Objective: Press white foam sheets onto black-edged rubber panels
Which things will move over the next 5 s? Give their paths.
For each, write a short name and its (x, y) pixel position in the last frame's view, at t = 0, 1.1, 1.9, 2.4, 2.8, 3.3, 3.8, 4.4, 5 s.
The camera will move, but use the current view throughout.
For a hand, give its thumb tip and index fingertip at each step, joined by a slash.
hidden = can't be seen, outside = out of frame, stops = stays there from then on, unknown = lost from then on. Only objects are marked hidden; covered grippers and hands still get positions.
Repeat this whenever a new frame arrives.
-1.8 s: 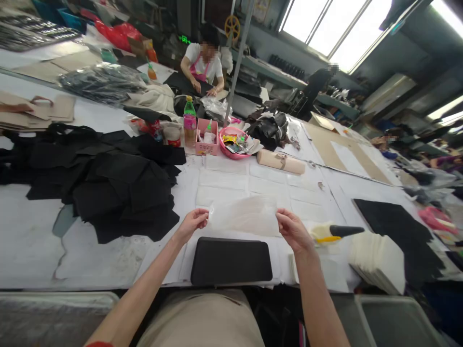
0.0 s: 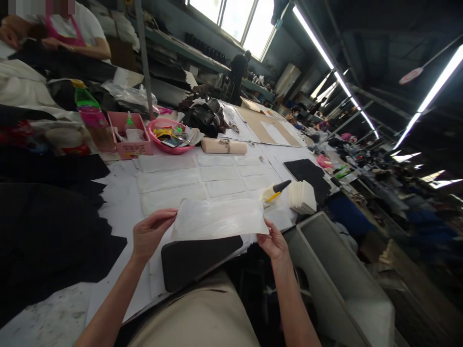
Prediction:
white foam sheet: (219, 219) (224, 219) (223, 218) (225, 223) (224, 224) (224, 223) (224, 227) (206, 250) (203, 251)
left hand: (175, 219)/(173, 215) (179, 222)/(180, 219) (176, 225)/(179, 222) (180, 227)/(182, 225) (178, 230)/(182, 229) (177, 234)/(182, 227) (138, 247)/(175, 228) (161, 255)/(170, 245) (207, 243)/(201, 258)
right hand: (263, 219)/(262, 217) (263, 221)/(265, 219) (260, 220)/(264, 220) (262, 222)/(265, 221) (261, 222)/(265, 222) (260, 222)/(266, 224) (262, 225)/(266, 224) (241, 244)/(243, 243) (218, 251)/(215, 236)

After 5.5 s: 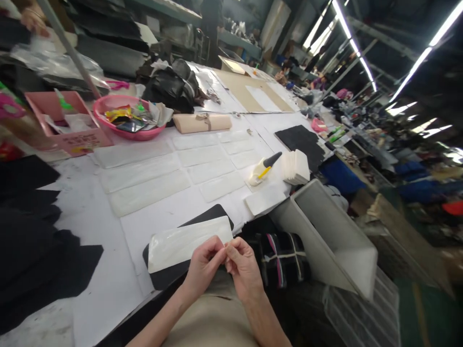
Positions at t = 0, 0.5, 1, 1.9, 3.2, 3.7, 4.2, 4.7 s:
white foam sheet: (190, 243) (190, 243) (190, 243) (190, 243) (194, 240) (196, 241) (186, 224) (178, 239)
left hand: (229, 247)/(222, 261) (262, 265)/(254, 273) (276, 272)/(273, 282) (279, 272)/(276, 284) (149, 277)/(148, 273) (142, 262)/(146, 258) (148, 264)/(150, 260) (153, 261)/(152, 260)
right hand: (227, 244)/(230, 254) (268, 257)/(266, 268) (286, 272)/(281, 282) (283, 271)/(280, 277) (235, 233)/(230, 231) (238, 229)/(234, 229) (217, 214)/(217, 214) (213, 217)/(216, 215)

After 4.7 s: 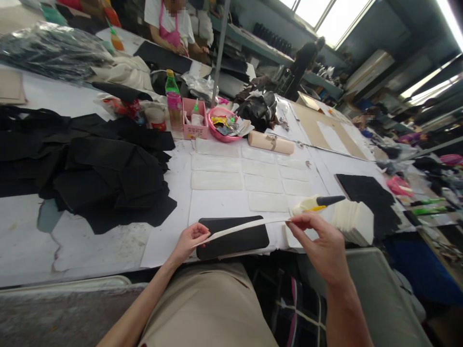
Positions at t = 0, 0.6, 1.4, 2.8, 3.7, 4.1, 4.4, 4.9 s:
white foam sheet: (239, 227) (245, 222) (237, 238) (237, 235) stops
left hand: (210, 234)/(207, 233) (214, 236)/(212, 236) (201, 244)/(195, 250) (206, 240)/(200, 246) (206, 238)/(199, 244) stops
right hand: (291, 223)/(291, 223) (295, 229)/(296, 229) (269, 229)/(269, 234) (265, 226)/(263, 230) stops

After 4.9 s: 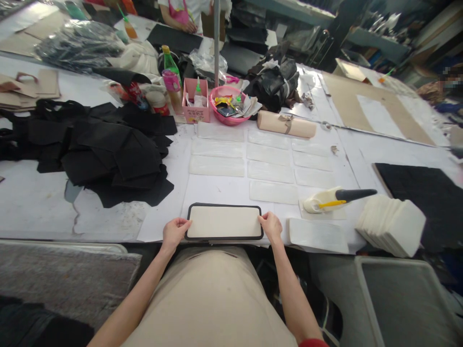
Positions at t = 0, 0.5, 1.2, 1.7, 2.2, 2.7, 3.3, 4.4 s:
white foam sheet: (224, 222) (225, 222) (224, 222) (224, 222) (224, 222) (224, 222) (223, 223) (218, 198)
black rubber panel: (224, 222) (224, 222) (224, 222) (224, 222) (224, 222) (224, 222) (222, 223) (218, 198)
left hand: (192, 220)/(188, 225) (190, 221)/(184, 226) (221, 244)/(222, 218) (221, 246)/(223, 219) (203, 225)/(200, 210) (186, 226)/(188, 223) (188, 229)/(189, 224) (186, 201)/(184, 198)
right hand: (261, 217)/(262, 220) (267, 215)/(267, 218) (222, 228)/(225, 212) (238, 223)/(243, 208) (232, 227)/(234, 210) (225, 231)/(224, 214) (250, 224)/(254, 211) (253, 200)/(256, 195)

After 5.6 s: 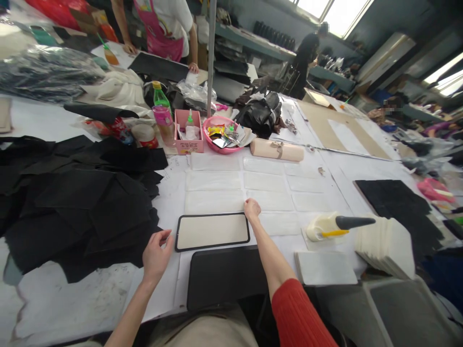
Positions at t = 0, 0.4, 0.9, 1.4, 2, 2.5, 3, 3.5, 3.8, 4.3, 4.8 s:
white foam sheet: (215, 201) (214, 201) (217, 201) (244, 247) (260, 265) (252, 263) (244, 274) (235, 280) stops
left hand: (171, 237)/(171, 233) (163, 269)/(163, 265) (174, 261)/(174, 255) (202, 255)/(191, 246) (207, 264)/(203, 258) (205, 283)/(200, 277) (198, 288)/(193, 290) (196, 291)/(190, 294) (196, 290)/(189, 293) (198, 288)/(190, 291) (197, 285)/(190, 291)
right hand: (246, 203)/(245, 204) (244, 203)/(244, 204) (241, 200)/(243, 202) (298, 251)/(298, 254) (316, 272)/(316, 267) (313, 268)/(308, 261) (297, 265)/(295, 261) (276, 266)/(275, 267) (273, 264)/(271, 264) stops

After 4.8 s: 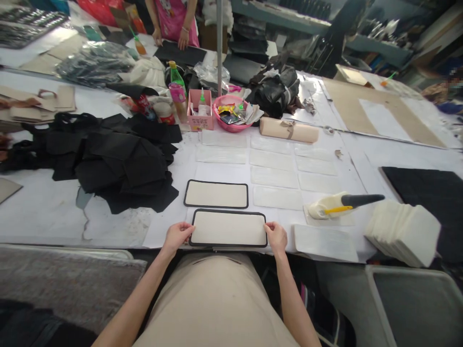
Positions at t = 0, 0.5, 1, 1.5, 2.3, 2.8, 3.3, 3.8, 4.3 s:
left hand: (197, 226)/(193, 231) (197, 226)/(193, 230) (198, 226)/(193, 230) (198, 226)/(193, 230) (188, 222)/(186, 226) (221, 228)/(222, 213) (217, 229)/(217, 211) stops
right hand: (267, 226)/(266, 226) (267, 225)/(266, 226) (267, 226)/(266, 226) (266, 227)/(267, 224) (273, 223)/(274, 221) (223, 226)/(225, 211) (240, 224)/(243, 210) (243, 226)/(248, 210) (232, 231)/(234, 213)

